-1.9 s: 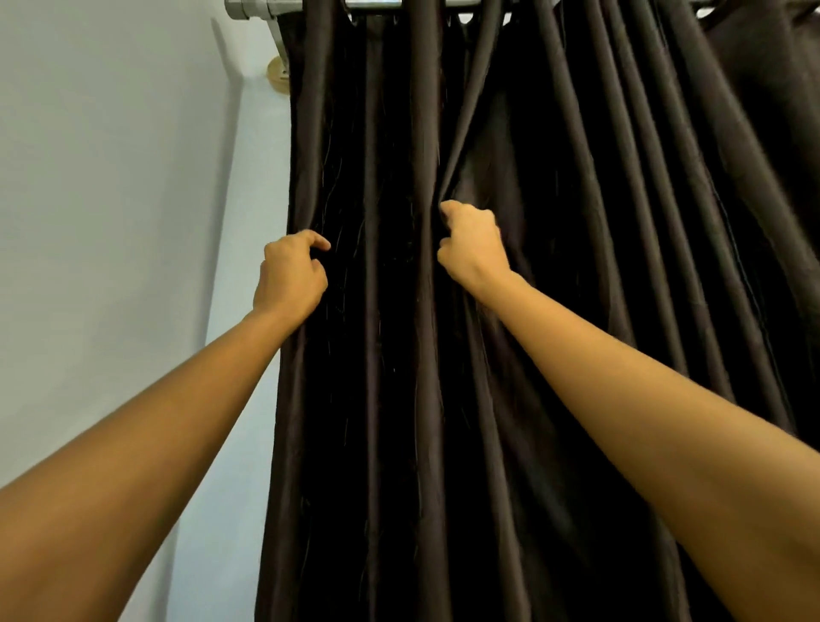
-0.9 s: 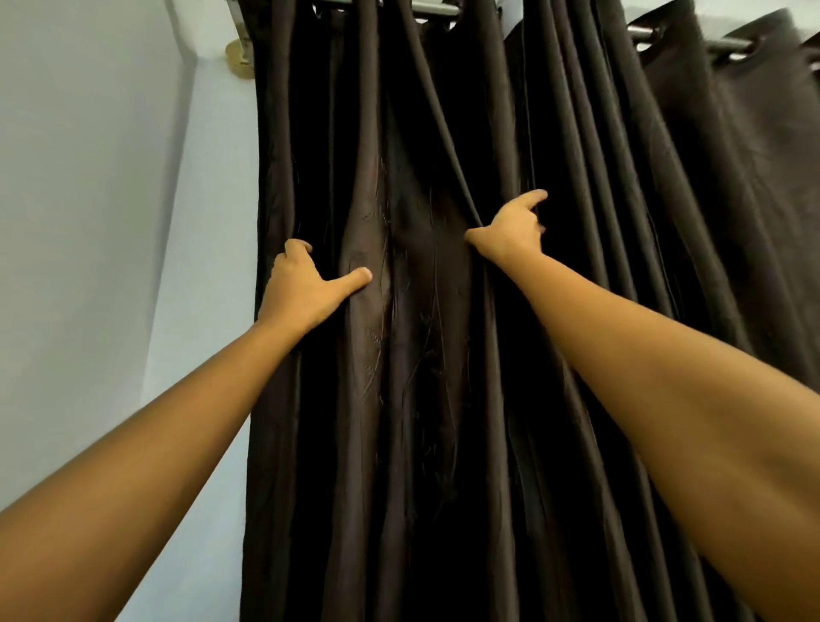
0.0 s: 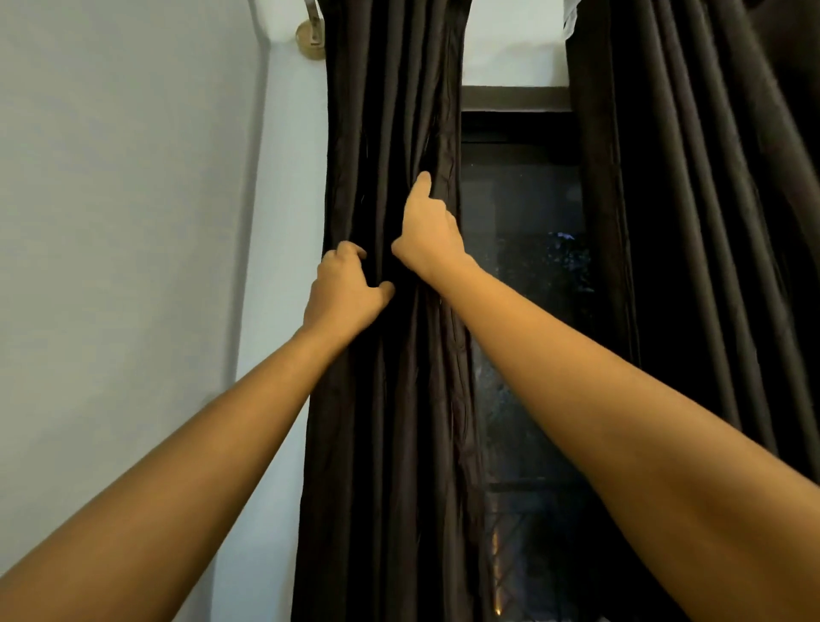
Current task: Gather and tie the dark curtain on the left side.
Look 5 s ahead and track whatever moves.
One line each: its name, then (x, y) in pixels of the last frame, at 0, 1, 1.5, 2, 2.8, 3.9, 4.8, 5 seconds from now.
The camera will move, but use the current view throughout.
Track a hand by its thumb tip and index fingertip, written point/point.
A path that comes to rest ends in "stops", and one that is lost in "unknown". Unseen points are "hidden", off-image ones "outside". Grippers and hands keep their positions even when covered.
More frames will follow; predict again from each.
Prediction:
dark brown curtain panel: (395, 308) (408, 472) (407, 528) (398, 578) (394, 604) (397, 611) (413, 605) (412, 606)
left hand: (392, 279)/(360, 245) (410, 496)/(374, 461) (416, 598)/(404, 580) outside outside outside outside outside
right hand: (404, 239)/(426, 180) (429, 506)/(442, 462) outside/(429, 601) outside outside outside outside outside

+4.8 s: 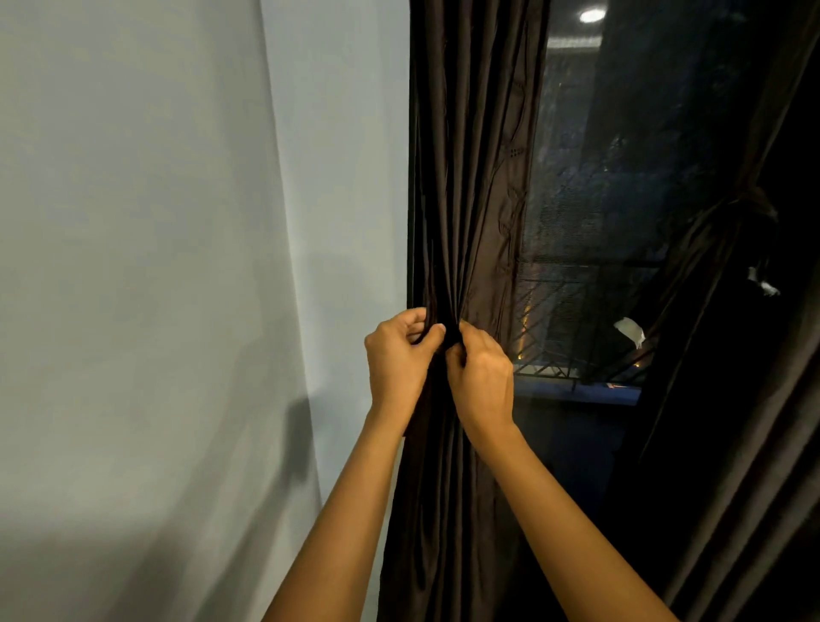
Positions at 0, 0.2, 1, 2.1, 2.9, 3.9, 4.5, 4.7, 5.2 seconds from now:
dark fabric tieback: (425, 344) (429, 351) (438, 368) hidden hidden hidden hidden hidden (448, 396)
left hand: (441, 321)/(424, 305) (427, 323)/(437, 326) (438, 329)/(435, 321) (460, 331)/(452, 323) (445, 326)/(439, 328) (452, 331)/(445, 324) (451, 332)/(444, 318) (446, 332)/(454, 329) (454, 331)/(453, 327)
right hand: (456, 351)/(460, 326) (461, 344)/(464, 319) (460, 346)/(462, 334) (458, 341)/(454, 340) (502, 322)/(508, 302) (470, 353)/(477, 327) (462, 347)/(453, 335) (453, 349)/(454, 334) (458, 337)/(460, 332)

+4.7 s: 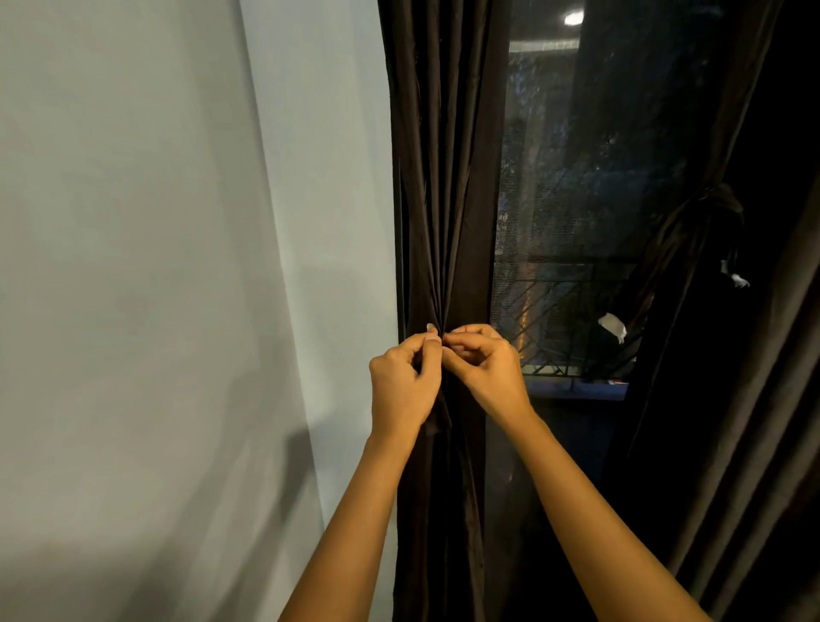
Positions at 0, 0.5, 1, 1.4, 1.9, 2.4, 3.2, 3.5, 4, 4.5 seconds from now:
dark brown curtain panel: (445, 305) (446, 300) (444, 301) (446, 301) (449, 303) (452, 305) (453, 302) (454, 300) (456, 301) (464, 299)
dark fabric tieback: hidden (425, 395) (426, 384) (428, 378) (431, 376) (434, 379) (470, 372) (481, 353) (472, 346) (472, 342)
left hand: (432, 333)/(439, 331) (440, 332)/(439, 328) (427, 326)/(422, 308) (433, 328)/(439, 332) (434, 328)/(442, 319) (438, 330)/(445, 338) (453, 347)/(438, 333) (454, 336)/(438, 332) (443, 346)/(443, 331) (449, 337)/(449, 339)
right hand: (439, 349)/(440, 335) (445, 338)/(447, 332) (439, 341)/(440, 340) (440, 343)/(447, 340) (436, 339)/(450, 323) (449, 344)/(446, 339) (457, 341)/(457, 339) (457, 356)/(461, 343) (472, 334)/(474, 328) (480, 331)/(476, 326)

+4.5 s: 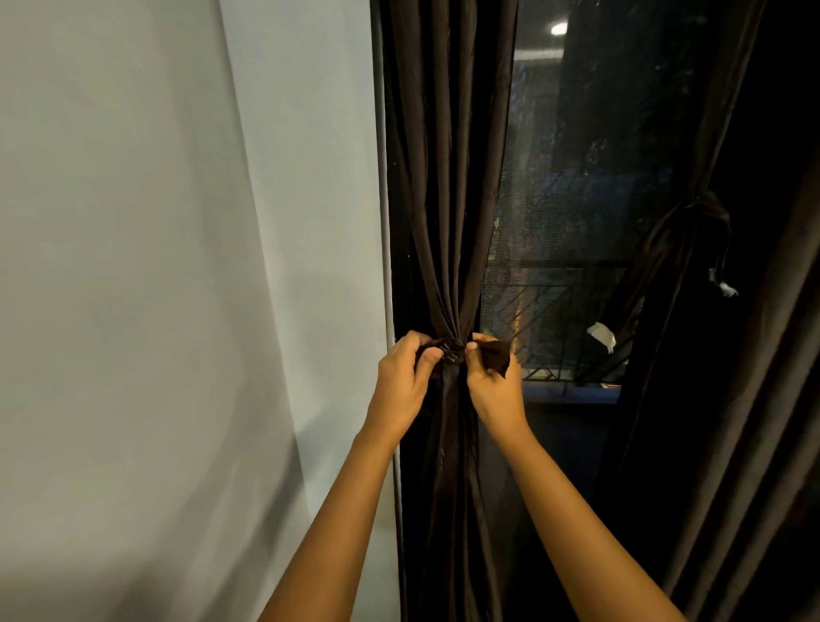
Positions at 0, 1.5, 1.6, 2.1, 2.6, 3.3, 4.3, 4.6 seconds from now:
dark brown curtain panel: (452, 308) (453, 307) (453, 309) (443, 319) (439, 330) (430, 327) (427, 342) (427, 342)
dark fabric tieback: (461, 351) (474, 342) (475, 342) (471, 356) (465, 374) (451, 377) (441, 376) (435, 376)
left hand: (437, 346)/(438, 348) (435, 325)/(454, 333) (444, 333)/(440, 331) (459, 367)/(435, 339) (453, 389)/(430, 377) (442, 375)/(455, 365) (436, 369)/(439, 373) (431, 372)/(440, 373)
right hand: (469, 341)/(465, 335) (455, 349)/(465, 336) (455, 346)/(468, 341) (482, 356)/(486, 349) (475, 368)/(479, 368) (460, 379)/(461, 374) (442, 383)/(458, 386) (440, 377)/(454, 413)

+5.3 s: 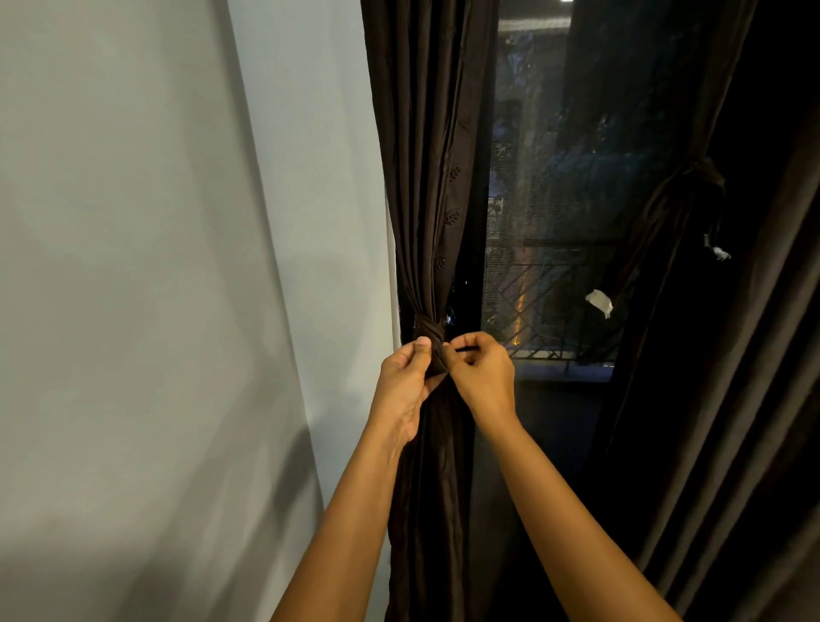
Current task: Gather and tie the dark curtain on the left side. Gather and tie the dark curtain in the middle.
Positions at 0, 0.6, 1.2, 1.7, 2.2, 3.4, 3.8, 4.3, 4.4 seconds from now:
dark brown curtain panel: (715, 314) (715, 314) (715, 314) (715, 314) (715, 314) (715, 314) (715, 314) (715, 314) outside
dark fabric tieback: (434, 340) (423, 335) (431, 327) (433, 324) (441, 316) (438, 305) stops
left hand: (425, 340)/(443, 340) (430, 347)/(443, 349) (429, 337)/(424, 339) (435, 301)/(432, 298) (440, 273)/(441, 274) (581, 285)/(563, 268) (788, 135)/(754, 117) outside outside
right hand: (444, 342)/(449, 346) (420, 323)/(429, 328) (440, 331)/(404, 330) (426, 339)/(431, 316) (434, 344)/(445, 339) (581, 310)/(579, 308) (807, 174)/(812, 161) outside outside

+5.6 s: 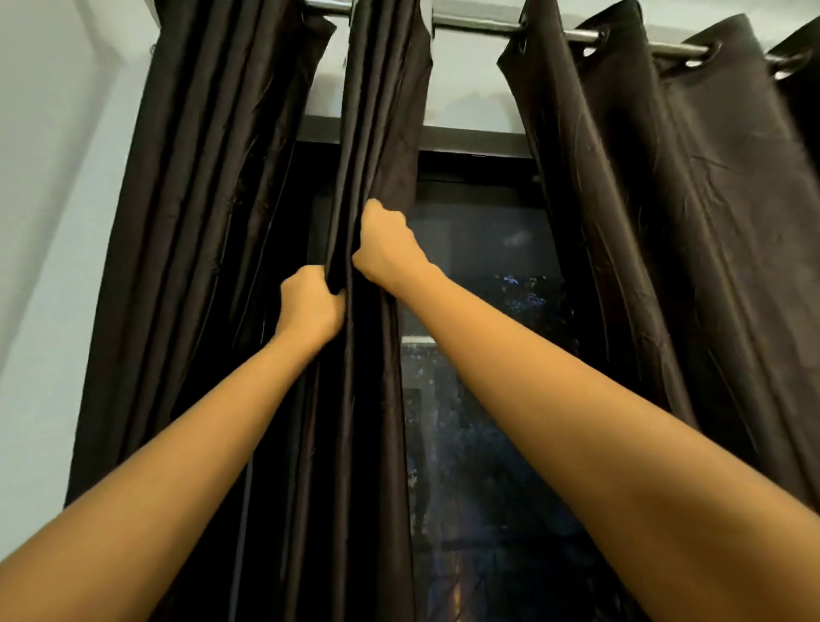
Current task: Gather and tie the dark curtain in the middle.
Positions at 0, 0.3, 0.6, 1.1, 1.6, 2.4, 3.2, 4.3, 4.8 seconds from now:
dark brown curtain panel: (363, 308) (397, 361) (407, 425) (410, 520) (443, 560) (423, 551) (414, 539) (417, 552) (403, 570)
left hand: (344, 276)/(338, 298) (375, 339)/(362, 352) (371, 403)/(362, 415) (378, 491)/(344, 517) (378, 571)/(364, 605) (368, 586)/(369, 548) (382, 602)/(366, 554) (388, 611)/(360, 551) (362, 606)/(347, 556)
right hand: (362, 249)/(365, 233) (434, 306)/(435, 219) (450, 390)/(444, 314) (446, 474)/(446, 444) (440, 595)/(440, 549) outside outside outside outside/(455, 602)

